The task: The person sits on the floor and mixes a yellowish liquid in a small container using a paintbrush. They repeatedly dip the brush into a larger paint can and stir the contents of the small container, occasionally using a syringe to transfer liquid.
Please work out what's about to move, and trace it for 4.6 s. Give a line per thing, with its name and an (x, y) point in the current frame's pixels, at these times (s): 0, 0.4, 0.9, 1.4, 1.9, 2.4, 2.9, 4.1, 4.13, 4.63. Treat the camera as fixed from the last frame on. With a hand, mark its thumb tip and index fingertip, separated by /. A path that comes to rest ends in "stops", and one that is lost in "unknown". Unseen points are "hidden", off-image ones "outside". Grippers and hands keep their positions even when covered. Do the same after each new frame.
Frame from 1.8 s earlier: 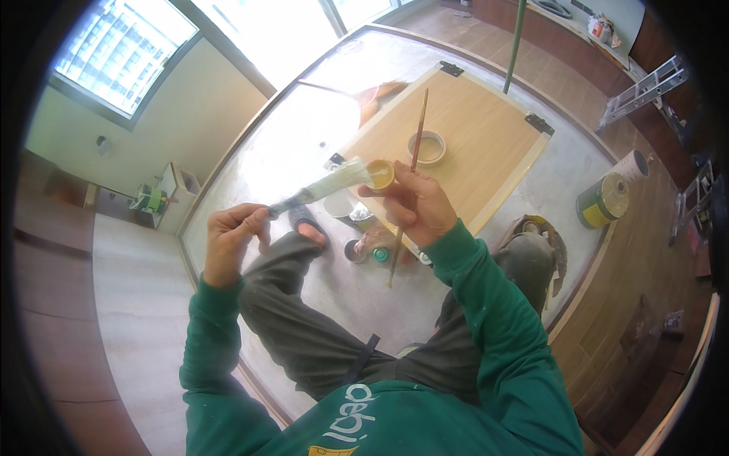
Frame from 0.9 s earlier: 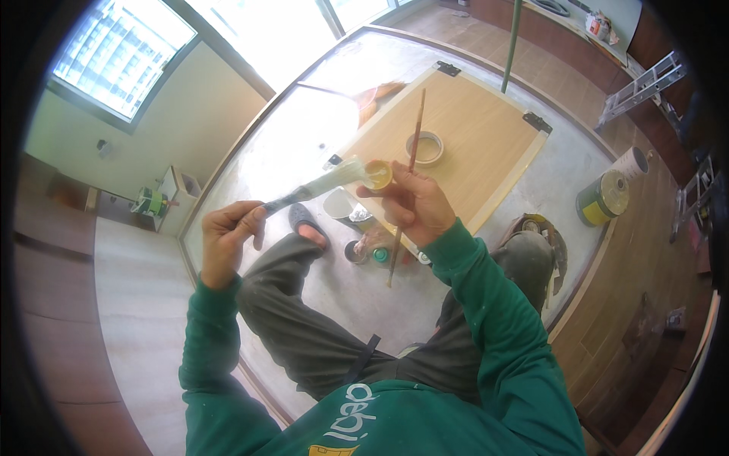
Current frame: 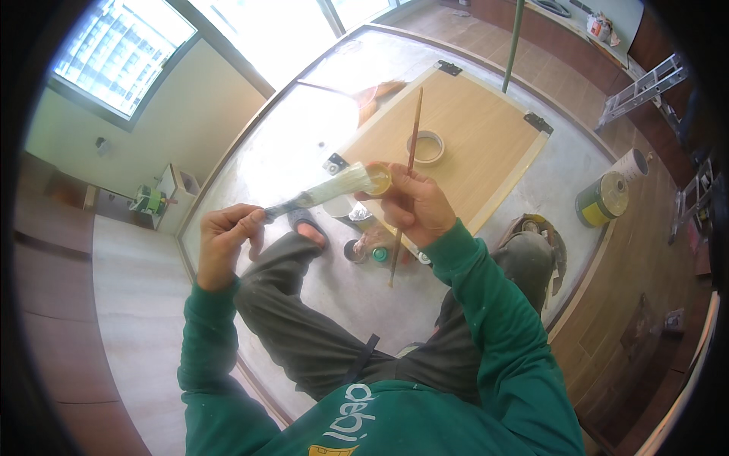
wide paintbrush with dark handle and pale bristles: (309, 198) (299, 197) (312, 205) (307, 209) (300, 208) (298, 200) (301, 214) (296, 209) (296, 209) (310, 210)
left hand: (257, 210)/(268, 219) (247, 209)/(260, 217) (258, 209)/(268, 226) (255, 211)/(262, 229) (247, 208)/(254, 228) (243, 214)/(255, 215) (254, 238)/(254, 223) (251, 239)/(248, 213) (252, 238)/(248, 212) (268, 238)/(268, 215)
right hand: (395, 161)/(367, 165) (394, 162)/(367, 167) (394, 162)/(365, 171) (390, 167)/(366, 178) (391, 167)/(367, 180) stops

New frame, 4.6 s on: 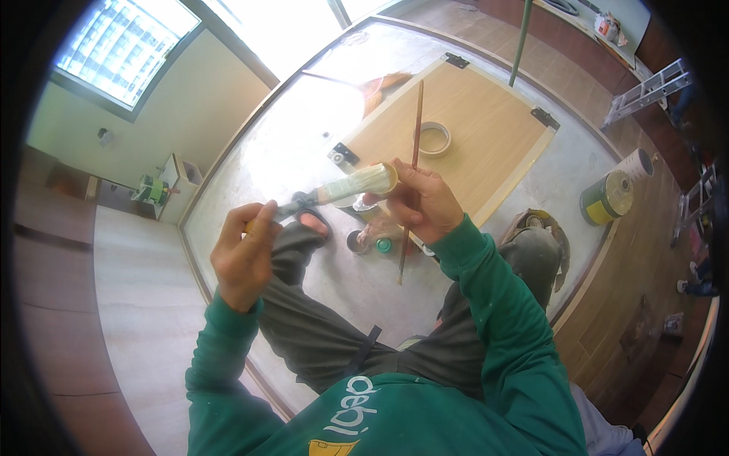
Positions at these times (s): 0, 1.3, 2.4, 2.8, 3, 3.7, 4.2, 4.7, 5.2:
wide paintbrush with dark handle and pale bristles: (316, 197) (308, 184) (296, 201) (308, 190) (318, 195) (267, 179) (316, 193) hidden hidden
small red cap-like mixing cup: (383, 178) (387, 173) (391, 170) (392, 173) (393, 174) (395, 172) (442, 172) (454, 177) (423, 175)
long thin red-handled artist brush: (412, 181) (417, 179) (420, 178) (420, 178) (420, 177) (421, 177) (450, 187) (460, 184) (438, 176)
left hand: (272, 225)/(272, 202) (260, 215)/(264, 195) (245, 230)/(254, 223) (260, 220)/(259, 202) (271, 222)/(268, 202) (231, 208)/(229, 190) (301, 200)/(300, 195) (346, 196)/(341, 195) (326, 172)/(319, 164)
right hand: (399, 156)/(373, 173) (406, 150)/(378, 165) (409, 149)/(381, 160) (409, 151)/(379, 166) (409, 151)/(380, 167) (412, 152)/(382, 163) (455, 152)/(413, 156) (468, 156)/(428, 159) (438, 154)/(399, 161)

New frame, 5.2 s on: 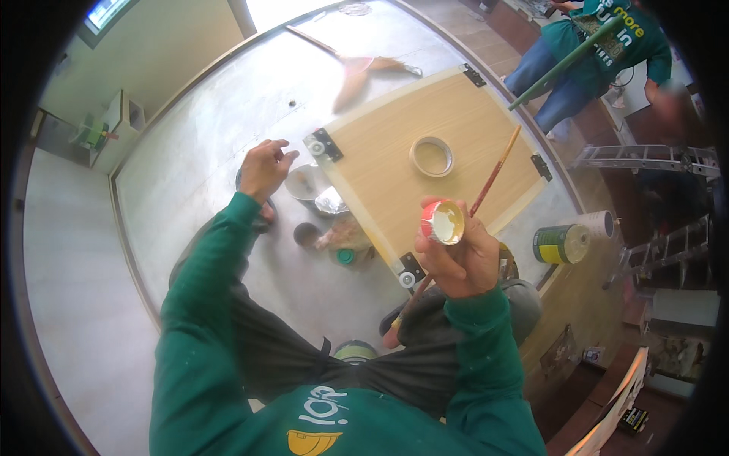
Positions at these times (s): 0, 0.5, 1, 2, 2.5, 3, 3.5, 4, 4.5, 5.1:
small red cap-like mixing cup: (443, 221) (413, 233) (394, 250) (412, 234) (365, 194) (354, 196) (349, 202) (371, 223) (368, 231) (370, 231)
long thin red-handled artist brush: (461, 229) (445, 236) (429, 247) (481, 253) (530, 276) (495, 312) (528, 299) (578, 311) (550, 309) (551, 323)
left hand: (295, 158)/(288, 145) (367, 279)/(393, 204) (370, 271)/(404, 229) (397, 269)/(415, 206) (354, 230)/(357, 167) (334, 234)/(348, 163) (329, 245)/(348, 170) (344, 251)/(370, 186) (347, 256)/(369, 198) (343, 256)/(372, 197)
right hand: (465, 202)/(420, 196) (436, 214)/(399, 208) (418, 225)/(387, 224) (490, 216)/(448, 223) (613, 288)/(565, 288) (582, 355)/(518, 315) (605, 335)/(547, 307) (588, 313)/(586, 283) (515, 298)/(516, 275) (517, 319)/(521, 291)

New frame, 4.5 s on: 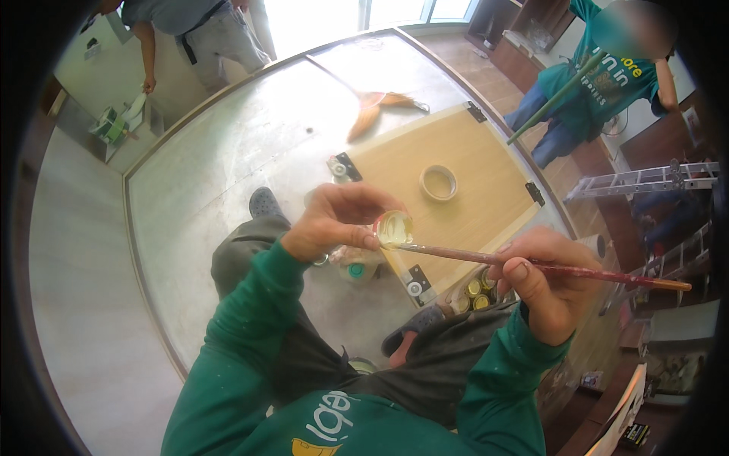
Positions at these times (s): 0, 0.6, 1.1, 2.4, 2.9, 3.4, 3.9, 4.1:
long thin red-handled artist brush: (535, 267) (538, 277) (532, 282) (533, 283) (535, 270) (538, 293) (536, 289) (539, 267)
left hand: (376, 248)/(394, 204) (373, 247)/(397, 203) (372, 238)/(396, 204) (376, 229)/(398, 201) stops
right hand: (509, 258)/(508, 245) (511, 274)/(512, 255) (500, 276)/(501, 260) (494, 280)/(500, 258) (497, 264)/(505, 246) (494, 281)/(503, 263) (491, 274)/(500, 259) (522, 262)/(519, 250)

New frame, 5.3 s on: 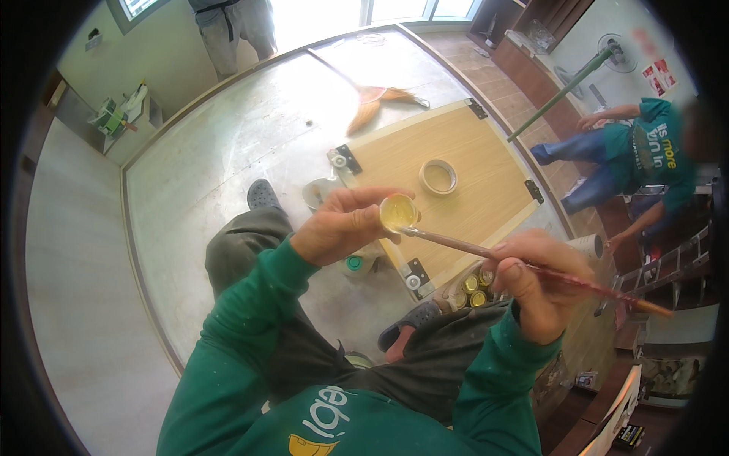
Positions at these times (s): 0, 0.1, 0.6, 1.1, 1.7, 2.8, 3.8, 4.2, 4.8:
small red cap-like mixing cup: (399, 213) (399, 213) (398, 209) (397, 211) (397, 212) (386, 203) (368, 203) (353, 194) (329, 173)
long thin red-handled artist brush: (533, 269) (535, 256) (533, 265) (535, 261) (533, 272) (498, 287) (481, 300) (466, 318) (489, 273)
left hand: (373, 211)/(407, 196) (373, 210)/(408, 195) (373, 204)/(405, 192) (371, 208)/(404, 191) (372, 212)/(402, 193) (358, 201)/(394, 183) (339, 201)/(377, 186) (323, 190)/(362, 173) (292, 176)/(335, 154)
right hand: (502, 261)/(500, 246) (503, 255)/(502, 239) (497, 258)/(500, 240) (500, 254)/(504, 238) (496, 259)/(498, 247) (497, 300)/(503, 276) (488, 320)/(490, 298) (489, 335)/(482, 314) (495, 272)/(487, 267)

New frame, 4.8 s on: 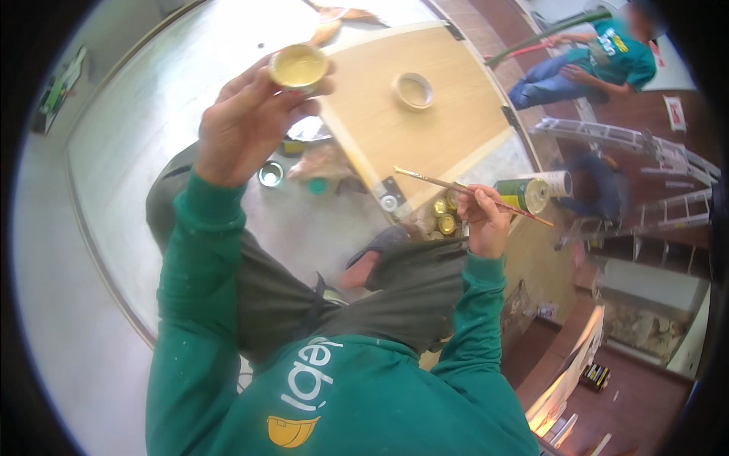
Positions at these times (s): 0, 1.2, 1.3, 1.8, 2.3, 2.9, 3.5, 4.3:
long thin red-handled artist brush: (473, 193) (440, 165) (440, 167) (430, 140) (448, 161) (424, 131) (416, 118) (440, 149)
right hand: (479, 192)/(470, 186) (435, 161)/(427, 160) (435, 164)/(428, 163) (425, 135)/(419, 136) (441, 156)/(435, 158) (418, 127)/(411, 127) (408, 115)/(402, 115) (430, 146)/(425, 147)

